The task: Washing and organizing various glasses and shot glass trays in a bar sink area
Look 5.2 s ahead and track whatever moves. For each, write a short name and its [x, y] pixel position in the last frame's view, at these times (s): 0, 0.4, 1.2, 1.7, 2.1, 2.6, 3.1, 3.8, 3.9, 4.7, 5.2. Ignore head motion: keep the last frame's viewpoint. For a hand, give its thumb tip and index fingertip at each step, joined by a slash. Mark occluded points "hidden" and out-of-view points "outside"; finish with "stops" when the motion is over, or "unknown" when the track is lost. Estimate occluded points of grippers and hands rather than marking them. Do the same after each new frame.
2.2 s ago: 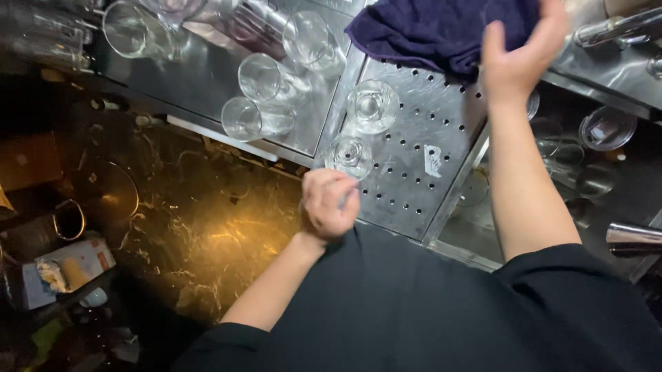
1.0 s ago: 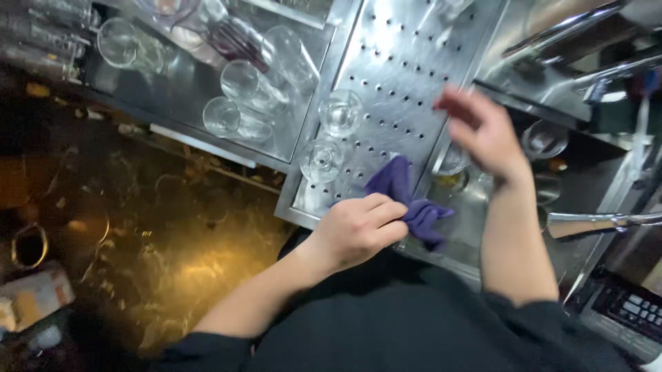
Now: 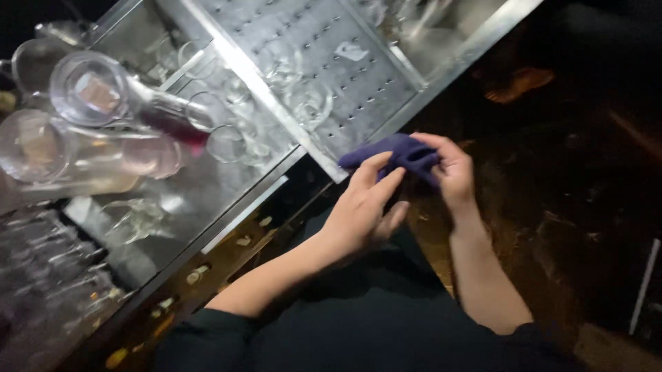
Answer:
purple cloth: [398, 154] [404, 224] [332, 312] [229, 319] [165, 318] outside outside outside outside outside hidden
left hand: [406, 202]/[403, 168] [423, 270]/[413, 233] [338, 363]/[335, 334] [231, 365]/[220, 280] [168, 355]/[169, 298] outside outside [160, 358]/[153, 346] [179, 357]/[175, 342] [299, 241]/[299, 227] [328, 149]/[329, 135]
right hand: [423, 158]/[416, 133] [426, 235]/[412, 218] [346, 307]/[345, 299] [240, 346]/[233, 323] [184, 363]/[170, 326] outside outside outside/[156, 340] [189, 361]/[181, 327] [331, 214]/[325, 189] [378, 91]/[376, 73]

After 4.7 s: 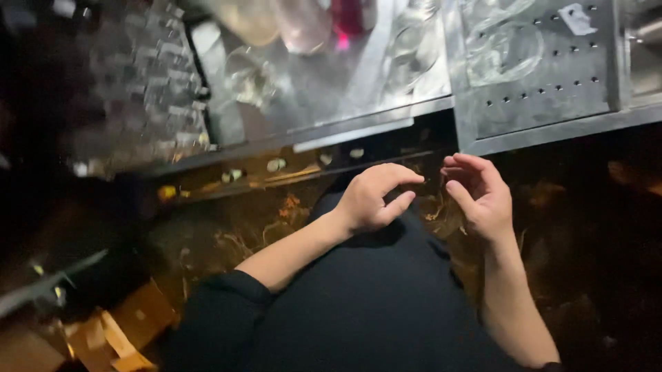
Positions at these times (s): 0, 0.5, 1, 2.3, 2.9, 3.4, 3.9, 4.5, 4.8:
left hand: [416, 197]/[424, 183] [517, 121]/[526, 107] outside outside outside outside outside outside outside
right hand: [447, 187]/[457, 159] [589, 85]/[601, 62] outside [651, 44]/outside outside outside outside outside outside

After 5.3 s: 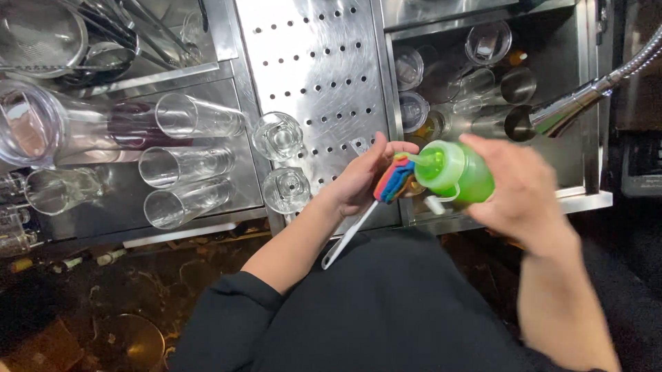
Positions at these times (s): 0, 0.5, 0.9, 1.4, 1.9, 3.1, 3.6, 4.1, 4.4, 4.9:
rainbow sponge brush with white handle: [392, 182] [391, 177] [385, 167] [392, 151] [384, 153] [426, 147] [442, 140] [431, 147] [453, 129] [444, 97]
green dish soap squeeze bottle: [457, 172] [489, 186] [473, 192] [452, 177] [457, 148] [501, 124] [490, 168] [496, 145] [530, 153] outside
left hand: [382, 133]/[418, 153] [394, 151]/[411, 151] [415, 180]/[408, 160] [389, 127]/[409, 119] [375, 122]/[402, 128] [416, 111]/[447, 124] [435, 113]/[453, 117] [425, 116]/[450, 123] [466, 104]/[476, 113] [438, 60]/[447, 65]
right hand: [472, 204]/[467, 139] [457, 206]/[496, 156] [443, 211]/[477, 166] [460, 190]/[453, 149] [454, 172]/[473, 112] [484, 163]/[498, 95] [482, 204]/[484, 144] [487, 180]/[497, 121] [520, 180]/[521, 120] outside

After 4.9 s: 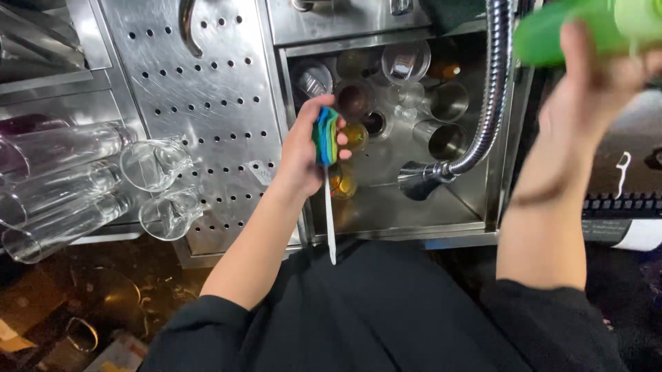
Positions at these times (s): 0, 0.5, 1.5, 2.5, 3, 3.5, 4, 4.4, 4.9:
rainbow sponge brush with white handle: [327, 139] [355, 124] [394, 150] [379, 154] [384, 172] [352, 151] [360, 164] [347, 159] [351, 159]
green dish soap squeeze bottle: [584, 29] outside hidden [577, 9] stops
flexible chrome faucet with spray head: [445, 172] [445, 172] [445, 172] [445, 172] [445, 172] [537, 139] [538, 132] stops
left hand: [317, 101]/[335, 102] [370, 103]/[365, 95] [395, 124]/[400, 125] [376, 127]/[383, 132] [383, 154]/[389, 158] [364, 133]/[358, 123] [354, 134]/[356, 125] [344, 126]/[344, 122] [353, 122]/[355, 122]
right hand: [580, 33]/[644, 20] outside [574, 124]/[498, 56] [377, 53]/[390, 27] unknown

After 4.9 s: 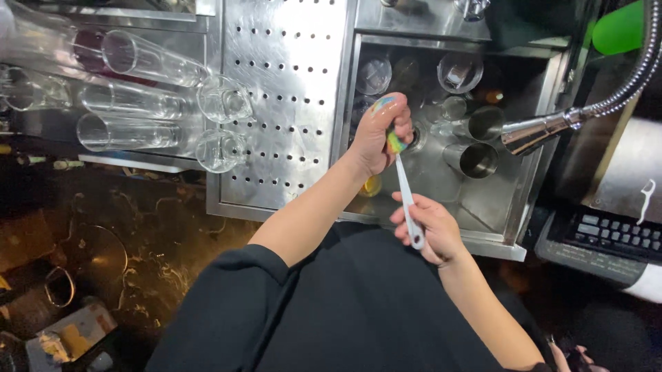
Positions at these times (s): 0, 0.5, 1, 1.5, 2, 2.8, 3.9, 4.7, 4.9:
rainbow sponge brush with white handle: [392, 136] [398, 135] [406, 137] [395, 132] [399, 134] [401, 125] [356, 130] [345, 141] [344, 142]
short glass with orange slice: [370, 185] [370, 185] [370, 185] [370, 185] [370, 185] [370, 185] [358, 173] [382, 179] [388, 180]
left hand: [405, 99]/[404, 102] [414, 104]/[412, 105] [418, 100]/[415, 105] [404, 96]/[402, 103] [409, 92]/[405, 97] [413, 82]/[407, 90] [362, 97]/[355, 96] [345, 111]/[339, 113] [345, 113]/[337, 114]
right hand: [408, 204]/[397, 195] [403, 207]/[402, 194] [409, 202]/[419, 191] [403, 200]/[424, 179] [404, 205]/[398, 196] [420, 192]/[420, 183] [360, 172]/[365, 176] [363, 194]/[366, 196] [367, 194]/[371, 197]

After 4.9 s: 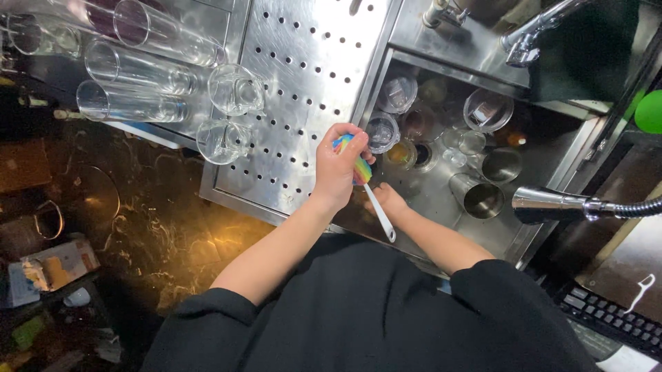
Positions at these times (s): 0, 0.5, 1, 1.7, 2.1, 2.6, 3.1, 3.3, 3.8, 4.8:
rainbow sponge brush with white handle: [358, 165] [365, 160] [356, 157] [352, 158] [349, 161] [343, 161] [346, 156] [349, 156] [346, 158] [343, 160]
short glass with orange slice: [393, 201] [407, 207] [412, 211] [408, 190] [404, 198] [410, 204] stops
tall glass with yellow liquid: [399, 154] [399, 154] [399, 154] [399, 154] [399, 154] [401, 155] [400, 180] [394, 195] [396, 203] [406, 170]
left hand: [366, 136]/[358, 134] [373, 128]/[366, 124] [359, 122]/[355, 121] [352, 125]/[347, 125] [350, 127]/[345, 125] [342, 127]/[336, 125] [344, 122]/[339, 121] [348, 122]/[342, 121] [346, 124]/[339, 126] [343, 127]/[337, 126]
right hand: [369, 203]/[372, 207] [414, 201]/[412, 202] [428, 202]/[423, 202] [405, 199]/[404, 197] [406, 210]/[410, 204] [397, 170]/[398, 173] [418, 175]/[416, 169] [419, 182]/[417, 187] [424, 189]/[429, 194] [407, 191]/[406, 188]

